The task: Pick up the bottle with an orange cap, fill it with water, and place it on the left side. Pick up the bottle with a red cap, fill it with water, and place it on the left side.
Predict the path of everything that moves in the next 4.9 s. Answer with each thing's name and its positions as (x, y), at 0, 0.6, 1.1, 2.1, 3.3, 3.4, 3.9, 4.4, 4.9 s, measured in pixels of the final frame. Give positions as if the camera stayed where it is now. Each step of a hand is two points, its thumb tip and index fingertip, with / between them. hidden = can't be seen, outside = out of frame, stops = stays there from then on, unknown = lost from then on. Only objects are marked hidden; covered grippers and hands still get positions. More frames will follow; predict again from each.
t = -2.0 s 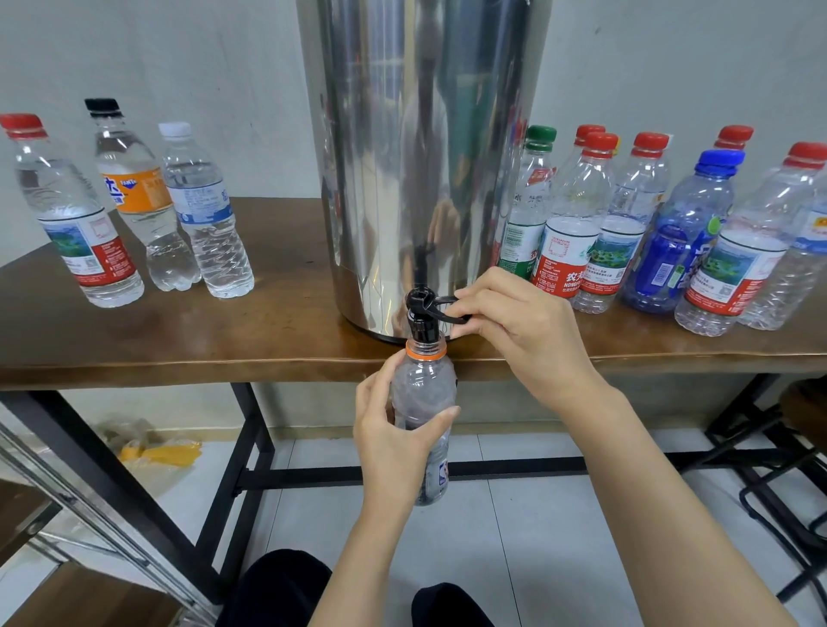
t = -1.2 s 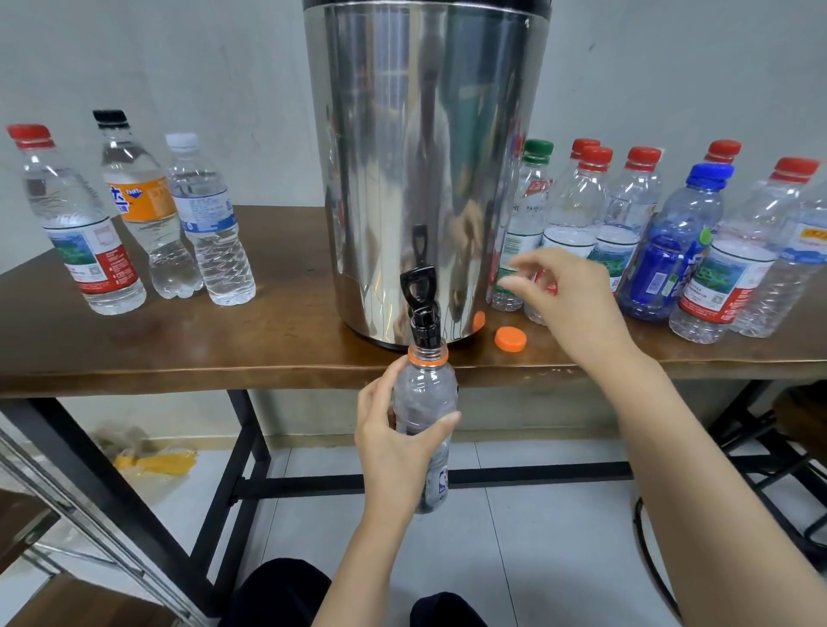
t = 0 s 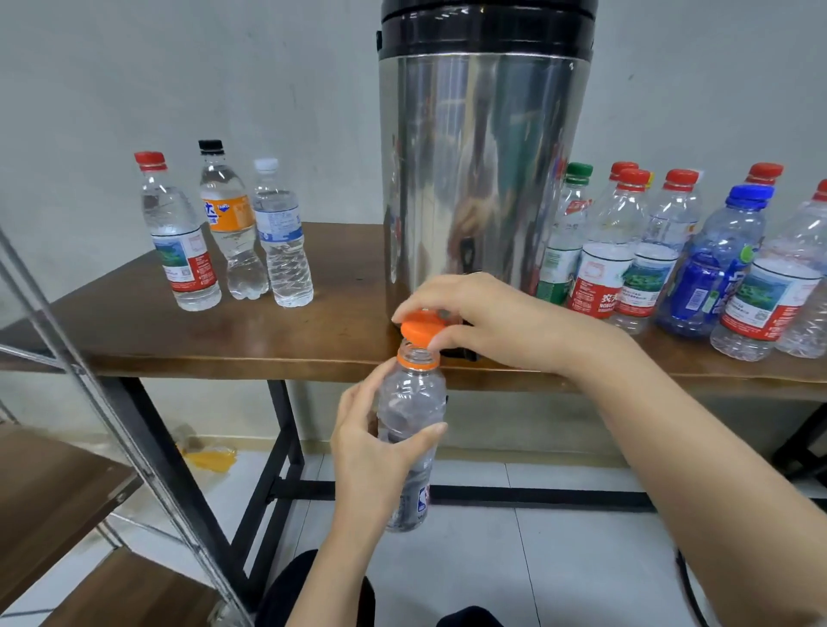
clear bottle with orange neck ring: (411, 433) (378, 431) (351, 411) (185, 265) (199, 265) stops
orange bottle cap: (423, 327) (388, 342) (360, 328) (161, 183) (145, 173) stops
clear bottle with red and white label: (607, 255) (607, 255) (607, 255) (607, 255) (607, 255) (607, 255) (607, 255) (606, 258) (600, 300)
red bottle cap: (633, 177) (633, 177) (633, 177) (633, 177) (633, 177) (633, 177) (633, 177) (635, 167) (642, 201)
left hand: (446, 431)/(404, 362) (419, 425)/(373, 358) (393, 408)/(345, 341) (211, 242)/(127, 201) (277, 275)/(270, 251) (319, 255)/(320, 236) (606, 306)/(605, 285) (585, 326)/(583, 299) (666, 301)/(595, 247)
right hand: (423, 345)/(390, 319) (363, 357)/(378, 339) (345, 341)/(327, 308) (291, 296)/(293, 281) (317, 289)/(320, 259) (351, 276)/(354, 244) (622, 281)/(639, 241) (608, 193)/(631, 161) (613, 216)/(624, 184)

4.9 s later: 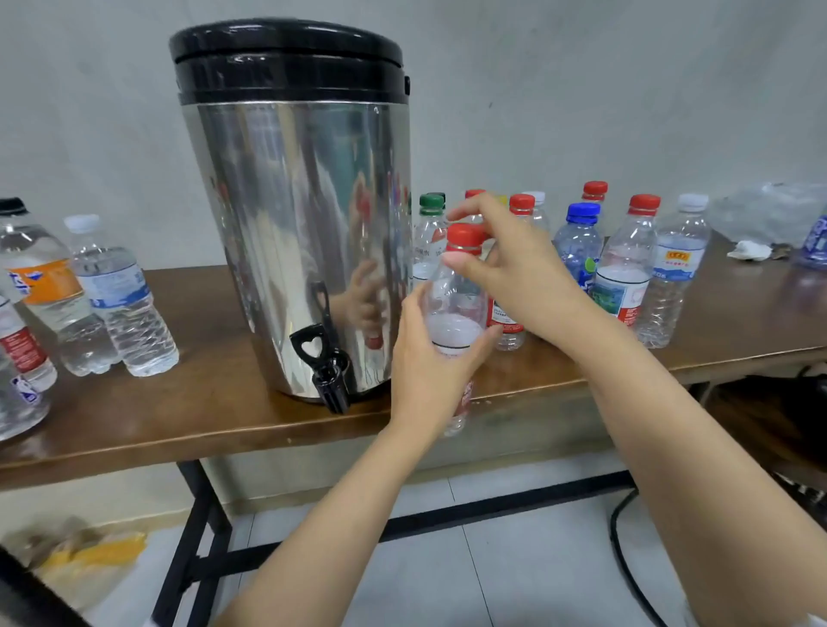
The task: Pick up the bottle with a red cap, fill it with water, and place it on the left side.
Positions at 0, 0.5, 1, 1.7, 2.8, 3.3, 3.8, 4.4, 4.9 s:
clear bottle with red and white label: (456, 330) (416, 430) (400, 466) (355, 493) stops
red bottle cap: (465, 235) (433, 361) (413, 386) (434, 382) (408, 388) (408, 388) (408, 388) hidden hidden
black dispenser tap handle: (311, 344) (311, 344) (311, 344) (311, 344) (342, 376) (351, 360) stops
left hand: (503, 329)/(438, 281) (454, 439)/(405, 387) (432, 467)/(394, 413) (377, 475)/(336, 435) (372, 475)/(325, 427) stops
right hand: (439, 253)/(446, 220) (403, 336)/(443, 354) (409, 398)/(386, 386) (421, 369)/(431, 345) (332, 385)/(344, 371) (361, 364)/(359, 364) (363, 363)/(361, 362) stops

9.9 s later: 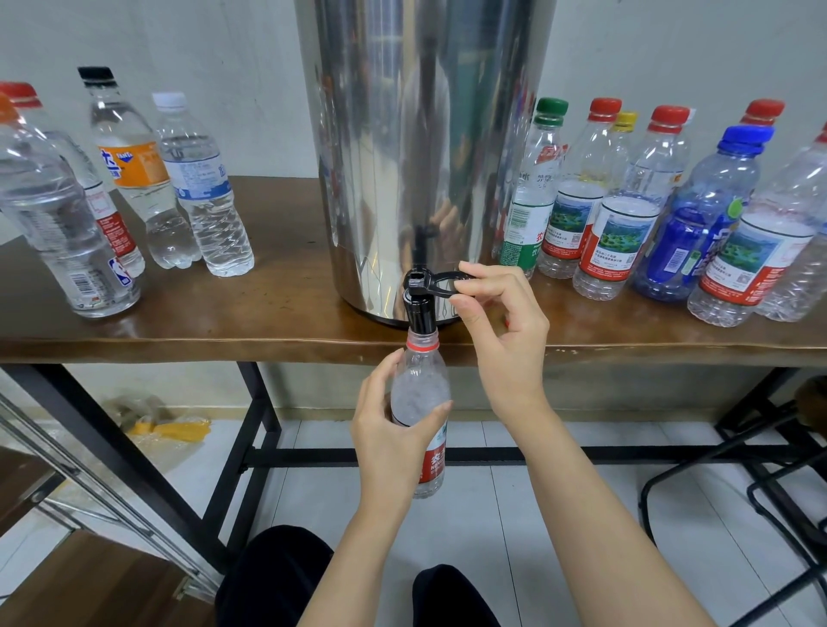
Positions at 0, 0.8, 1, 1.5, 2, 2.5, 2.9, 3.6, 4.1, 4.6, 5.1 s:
clear bottle with red and white label: (421, 414) (419, 414) (418, 414) (418, 416) (424, 425) (443, 446) (445, 457) (334, 442) (131, 221) (138, 215) (137, 195)
red bottle cap: hidden (509, 320) (511, 320) (514, 319) (517, 319) (502, 311) (470, 351) (327, 328) (85, 105) (90, 107) (94, 94)
black dispenser tap handle: (447, 283) (450, 286) (450, 286) (411, 257) stops
left hand: (450, 401)/(405, 350) (449, 403)/(404, 350) (449, 403)/(406, 351) (448, 401)/(405, 349) (456, 415)/(416, 361) (475, 438)/(440, 376) (480, 447)/(442, 371) (384, 423)/(333, 350) (172, 191)/(87, 145) (213, 313)/(136, 228) (200, 285)/(136, 197)
right hand: (457, 290)/(456, 282) (460, 293)/(451, 285) (463, 286)/(454, 287) (383, 244)/(384, 238) (515, 319)/(527, 295) (501, 326)/(483, 296) (475, 360)/(441, 334) (325, 337)/(307, 292) (248, 284)/(240, 253) (270, 313)/(267, 299) (266, 308)/(268, 301)

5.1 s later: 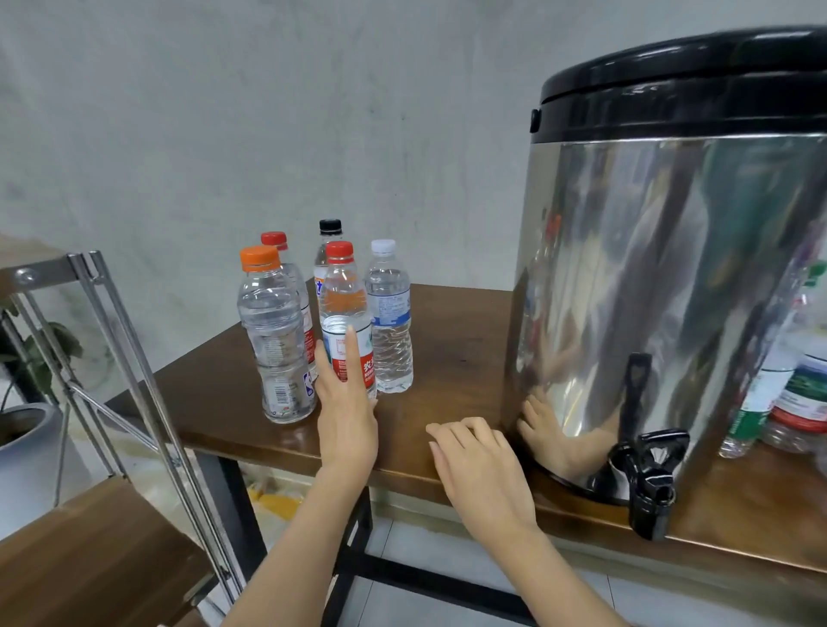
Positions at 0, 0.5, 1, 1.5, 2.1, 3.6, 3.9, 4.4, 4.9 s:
clear bottle with red and white label: (346, 327) (379, 361) stops
clear bottle with red and white mountain label: (814, 394) (814, 394) (814, 394) (814, 394) outside (743, 567) (718, 612) outside (631, 626)
red bottle cap: outside outside outside outside outside (799, 434) (478, 436) (488, 455) (501, 479)
left hand: (368, 403)/(344, 327) (442, 418)/(434, 379) outside outside outside (755, 389)/(748, 352) (494, 427)/(473, 406) (548, 406)/(542, 377) (667, 455)/(669, 422)
right hand: (437, 445)/(434, 433) (471, 475)/(458, 439) outside outside outside (719, 602)/(816, 487) (686, 595)/(770, 522) (630, 610)/(691, 542) (604, 618)/(662, 543)

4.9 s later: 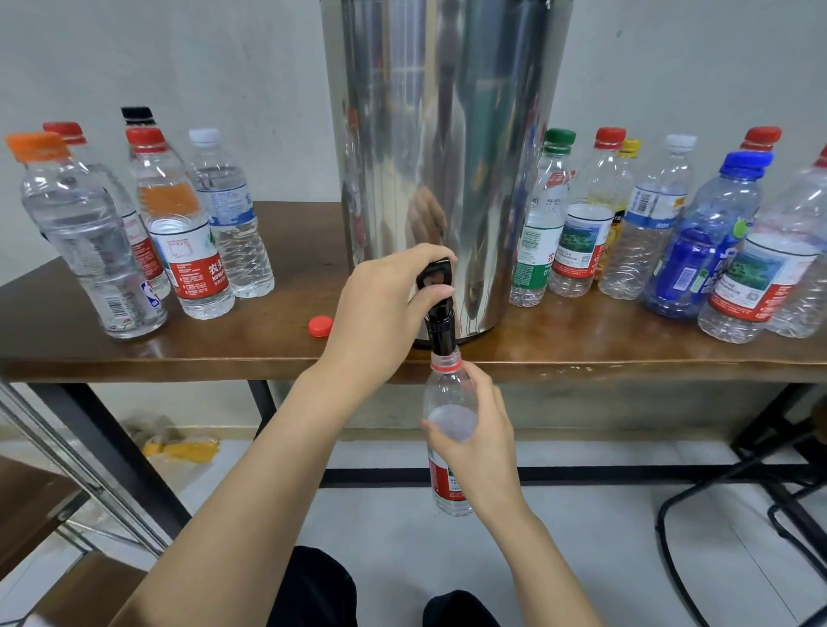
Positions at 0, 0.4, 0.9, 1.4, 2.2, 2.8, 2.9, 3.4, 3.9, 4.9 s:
black dispenser tap handle: (435, 275) (433, 302) (416, 322) (413, 315) stops
left hand: (444, 284)/(446, 259) (436, 308)/(440, 315) (428, 334)/(427, 326) (401, 328)/(401, 322) (397, 330)/(410, 318) (397, 331)/(410, 322) (398, 331)/(411, 322) (398, 331)/(408, 322) stops

